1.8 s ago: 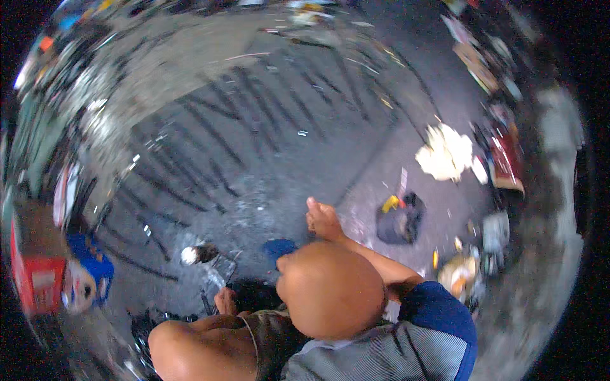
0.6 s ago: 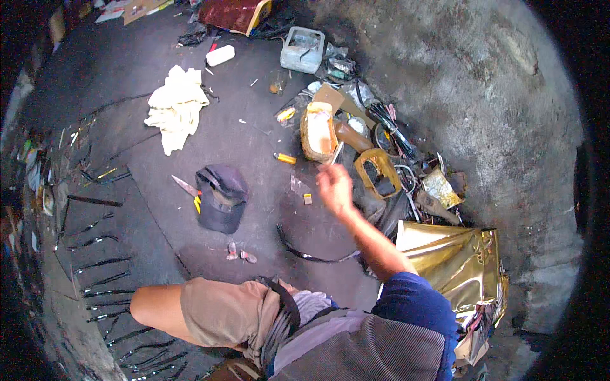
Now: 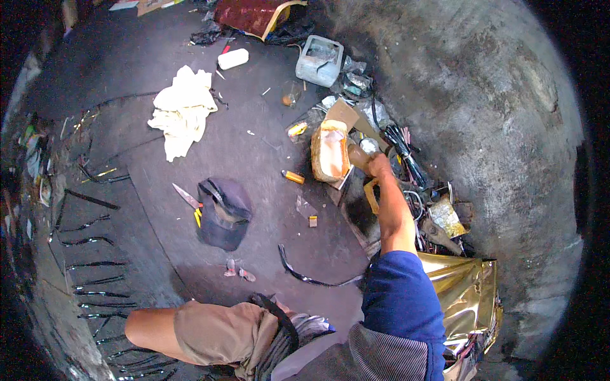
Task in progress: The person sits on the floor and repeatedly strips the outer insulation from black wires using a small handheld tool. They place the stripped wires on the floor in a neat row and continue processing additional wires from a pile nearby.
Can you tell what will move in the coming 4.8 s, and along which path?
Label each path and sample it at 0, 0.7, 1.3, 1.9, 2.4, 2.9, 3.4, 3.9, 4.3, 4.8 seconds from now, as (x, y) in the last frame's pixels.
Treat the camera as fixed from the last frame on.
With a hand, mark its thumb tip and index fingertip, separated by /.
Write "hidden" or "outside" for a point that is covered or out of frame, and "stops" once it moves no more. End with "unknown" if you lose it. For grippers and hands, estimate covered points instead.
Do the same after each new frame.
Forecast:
small metal blade tool: hidden hidden hidden (247, 136) (155, 333) (213, 351) (205, 351) hidden hidden hidden
left hand: (221, 307)/(223, 310) (225, 301)/(227, 304) (226, 305)/(228, 309) (221, 323)/(223, 326) (262, 366)/(266, 367) (293, 365)/(297, 364) outside outside outside outside
right hand: (371, 162)/(374, 156) (365, 143)/(375, 147) (377, 132)/(379, 137) (258, 144)/(252, 137) (165, 348)/(164, 347) (213, 355)/(213, 349) (207, 354)/(206, 348) (208, 371)/(204, 367) (205, 370)/(201, 369) outside

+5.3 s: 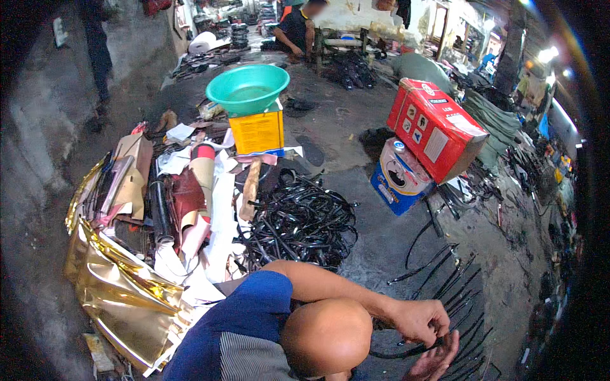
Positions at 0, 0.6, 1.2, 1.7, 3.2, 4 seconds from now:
small metal blade tool: hidden (424, 331) (401, 308) (406, 308) (394, 317) (366, 376)
black wire strip: (405, 353) (416, 331) (401, 312) (406, 310) (392, 293) (368, 305)
left hand: (427, 343)/(430, 340) (417, 321)/(419, 318) (400, 300)/(401, 296) (404, 301)/(406, 298) (392, 259)/(393, 259) (366, 236)/(364, 237)
right hand: (450, 361)/(454, 330) (423, 332)/(434, 321) (396, 307)/(407, 299) (404, 307)/(411, 300) (391, 322)/(399, 316) (366, 379)/(370, 377)

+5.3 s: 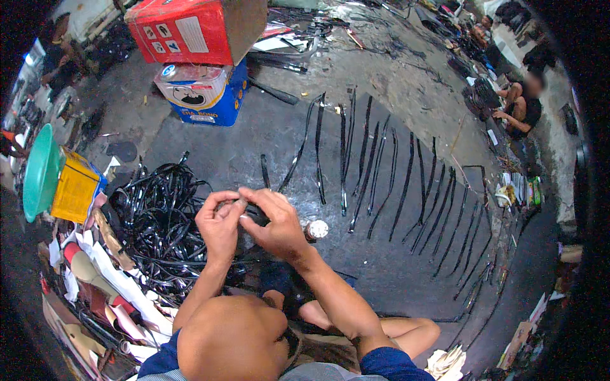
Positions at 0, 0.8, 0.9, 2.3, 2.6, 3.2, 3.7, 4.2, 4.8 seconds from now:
small metal blade tool: (248, 208) (238, 219) (236, 218) hidden (351, 299) hidden hidden hidden (409, 283)
black wire strip: (255, 210) (248, 224) (245, 224) (303, 247) (303, 247) (303, 247) hidden hidden hidden
black wire strip: (303, 145) (303, 145) (303, 145) (303, 145) (303, 145) (419, 160) (381, 242) (424, 304) (425, 308)
black wire strip: (317, 150) (317, 150) (317, 150) (317, 150) (317, 141) (444, 86) (446, 237) (542, 145) (407, 277)
left hand: (243, 202)/(237, 195) (229, 213)/(229, 205) (228, 214)/(228, 208) (252, 170)/(249, 158) (323, 200)/(328, 196) unknown
right hand: (245, 216)/(247, 190) (239, 228)/(242, 213) (237, 227)/(240, 214) (345, 305)/(347, 302) (348, 300)/(352, 292) (366, 250)/(385, 234) (341, 274)/(368, 246) (406, 308)/(419, 290) (397, 291)/(411, 274)

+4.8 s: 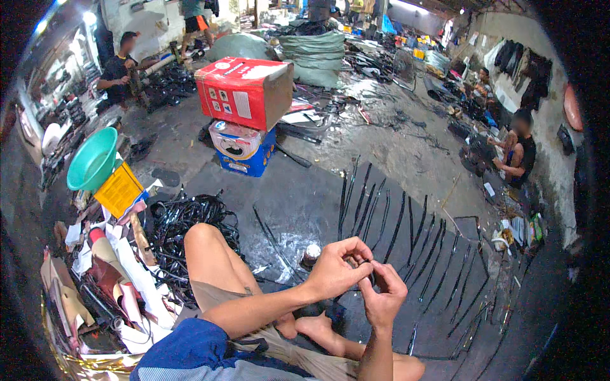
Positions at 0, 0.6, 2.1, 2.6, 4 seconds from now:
small metal blade tool: (370, 271) (355, 257) (340, 325) hidden (353, 287)
black wire strip: (413, 340) (413, 340) (413, 340) (413, 340) (350, 290)
black wire strip: (369, 267) (355, 253) (302, 259) (281, 263) hidden
left hand: (372, 266)/(369, 260) (348, 251)/(352, 242) (250, 200)/(248, 203) (237, 216)/(232, 217) (352, 283)/(353, 276)
right hand: (361, 277)/(370, 262) (352, 263)/(359, 248) (339, 328)/(342, 322) (360, 341)/(367, 338) (346, 293)/(356, 278)

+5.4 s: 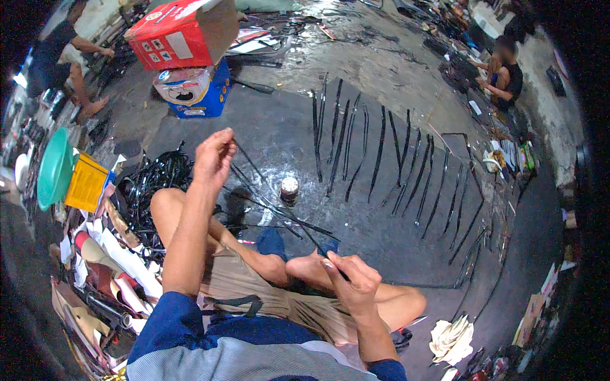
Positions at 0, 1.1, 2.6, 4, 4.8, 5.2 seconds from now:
small metal blade tool: (329, 259) hidden (349, 243) (320, 275) hidden hidden
black wire strip: (335, 119) (336, 114) (359, 252) (271, 207) hidden hidden
black wire strip: (322, 112) (322, 112) (322, 112) (322, 112) (322, 107) (331, 148)
left hand: (226, 132)/(229, 133) (324, 161)/(318, 156) (340, 237)/(343, 227) (215, 137)/(212, 142) (316, 155)/(319, 152) (341, 129)/(341, 124)
right hand: (328, 263)/(332, 254) (348, 266)/(354, 262) (345, 247)/(352, 237) (320, 276)/(322, 271) (320, 273)/(330, 263) (351, 250)/(366, 243)

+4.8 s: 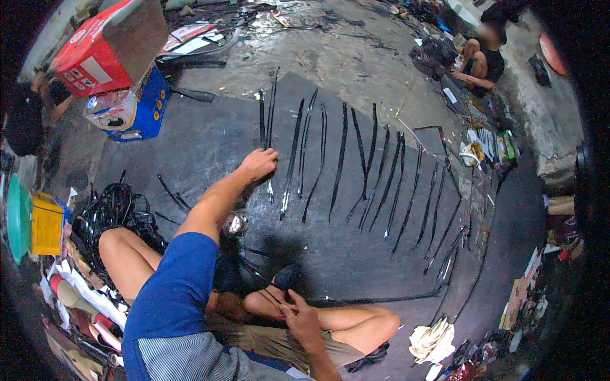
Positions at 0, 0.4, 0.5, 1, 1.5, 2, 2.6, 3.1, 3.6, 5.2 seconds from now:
small metal blade tool: hidden hidden hidden (319, 316) (284, 324) (260, 324) (277, 327) hidden hidden (264, 324)
black wire strip: (272, 112) (275, 174) (291, 191) (321, 317) (290, 322) (221, 267) (219, 251) hidden hidden hidden
black wire strip: (293, 154) (293, 154) (293, 154) (293, 154) (293, 154) (293, 154) (293, 154) (293, 154) (293, 151) (239, 255)
left hand: (269, 167)/(272, 164) (289, 149)/(289, 142) (303, 171)/(306, 161) (319, 306)/(316, 300) (276, 306)/(278, 299) (170, 205)/(176, 209) (163, 167)/(161, 172) (263, 196)/(253, 187) (282, 214)/(281, 210) (184, 220)/(187, 220)
right hand: (281, 307)/(291, 293) (310, 287)/(327, 277) (324, 281)/(340, 268) (311, 321)/(324, 308) (283, 324)/(288, 321) (263, 326)/(265, 321) (278, 331)/(281, 327) (285, 302)/(300, 288) (322, 299)/(336, 285) (262, 325)/(264, 321)

